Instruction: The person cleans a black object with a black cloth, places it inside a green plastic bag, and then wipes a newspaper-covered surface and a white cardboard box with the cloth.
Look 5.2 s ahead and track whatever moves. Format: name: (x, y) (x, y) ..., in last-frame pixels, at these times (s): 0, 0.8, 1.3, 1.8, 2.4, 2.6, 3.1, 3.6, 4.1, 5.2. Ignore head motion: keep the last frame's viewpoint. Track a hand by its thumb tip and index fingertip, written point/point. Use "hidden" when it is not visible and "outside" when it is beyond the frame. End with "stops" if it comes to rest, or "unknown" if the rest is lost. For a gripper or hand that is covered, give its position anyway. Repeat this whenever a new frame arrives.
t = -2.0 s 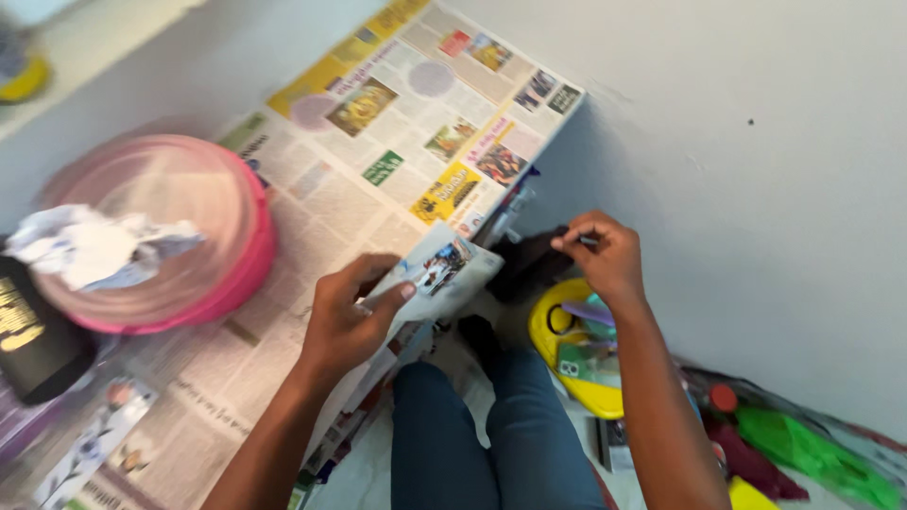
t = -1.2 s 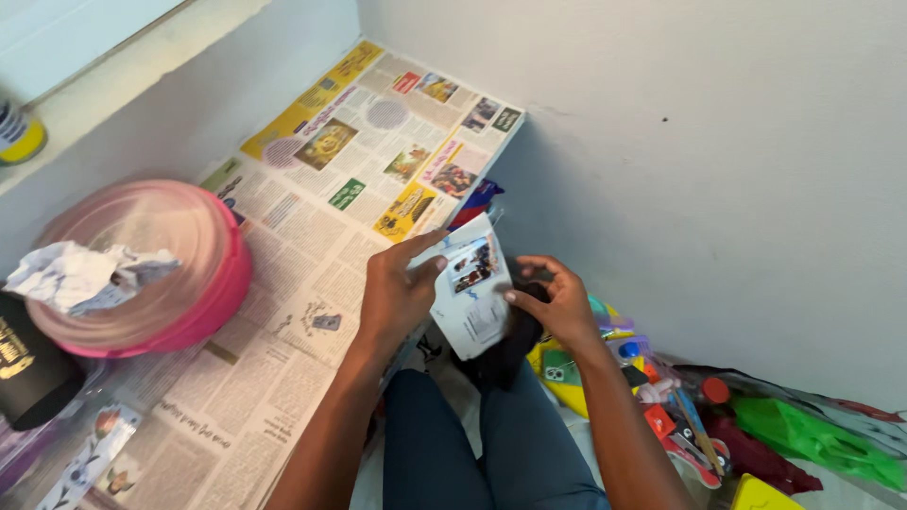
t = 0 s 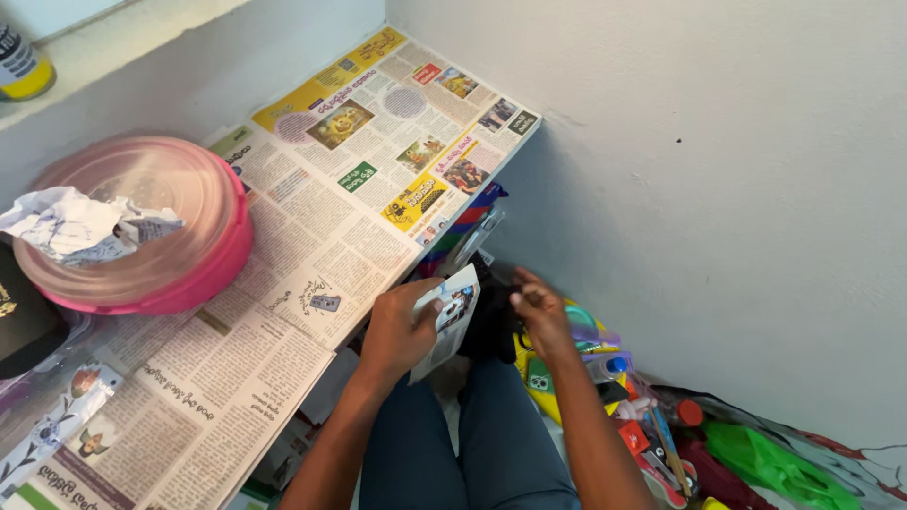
paper envelope with printed photo: (448, 320) (444, 308) (446, 357) (472, 333) (473, 344) (456, 331) (468, 367) (473, 339) (486, 376) (549, 331)
black cloth: (492, 317) (440, 329) (452, 287) (516, 317) (478, 354) (460, 379) (468, 323) (509, 328) (495, 309) (487, 280)
left hand: (440, 301)/(440, 278) (423, 296)/(448, 292) (464, 330)/(464, 323) (436, 292)/(434, 280) (461, 300)/(483, 287) (431, 289)/(468, 285) (433, 313)/(472, 298) (432, 306)/(466, 300) (457, 317)/(494, 308) (569, 343)/(523, 290)
right hand: (517, 296)/(521, 293) (449, 320)/(441, 285) (461, 271)/(459, 283) (494, 294)/(472, 296) (475, 320)/(485, 285) (455, 347)/(454, 302) (464, 285)/(474, 246) (464, 375)/(453, 332) (476, 306)/(485, 263) (565, 322)/(520, 289)

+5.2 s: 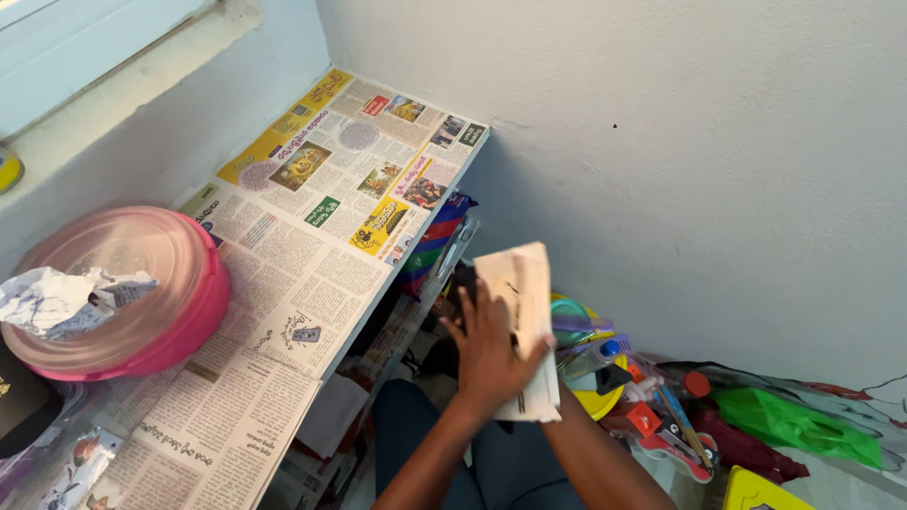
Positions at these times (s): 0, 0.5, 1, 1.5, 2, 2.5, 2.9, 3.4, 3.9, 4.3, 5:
paper envelope with printed photo: (522, 329) (545, 345) (553, 337) (610, 401) (677, 393) outside outside stops
black cloth: (459, 290) (500, 280) (584, 304) (555, 315) (602, 347) (598, 338) (626, 354) (804, 368) outside (903, 503) outside
left hand: (543, 337)/(493, 294) (567, 350)/(538, 292) (566, 317)/(551, 282) (634, 431)/(655, 364) (728, 442)/(758, 403) (837, 503)/(846, 467) (758, 413)/(783, 404) (796, 353)/(798, 323) outside/(892, 364) outside (817, 508)/outside
right hand: (539, 317)/(493, 294) (590, 288)/(542, 269) (611, 314)/(577, 278) (615, 363)/(598, 339) (663, 388)/(649, 364) (689, 392)/(675, 368) (705, 386)/(689, 362) (864, 322)/(842, 325) outside outside outside

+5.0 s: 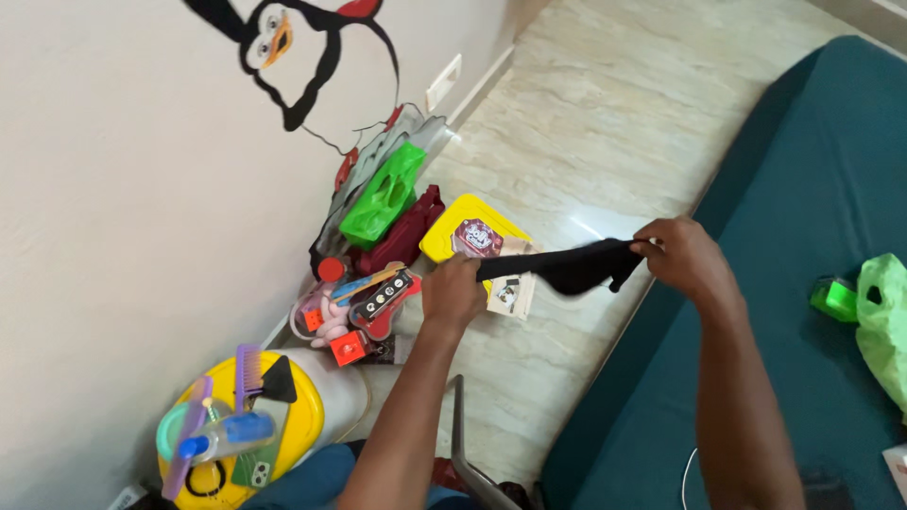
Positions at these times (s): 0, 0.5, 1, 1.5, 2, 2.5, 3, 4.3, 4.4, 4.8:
black cloth: (570, 266) (572, 250) (585, 312) (529, 248) (590, 151) (553, 219) (547, 226) (585, 178) (604, 146) (764, 14)
left hand: (472, 282)/(477, 271) (511, 235)/(512, 213) (495, 304)/(501, 264) (512, 308)/(508, 272) (517, 321)/(523, 273) (515, 337)/(525, 273) (522, 355)/(535, 285) (513, 353)/(543, 287) (511, 352)/(538, 285) (502, 346)/(521, 277)
right hand: (639, 246)/(636, 234) (696, 195)/(692, 187) (623, 270)/(616, 267) (569, 221)/(571, 219) (641, 98)/(643, 93) (591, 185)/(599, 159) (612, 176)/(606, 166) (629, 145)/(623, 134) (655, 116)/(650, 100) (683, 118)/(697, 99)

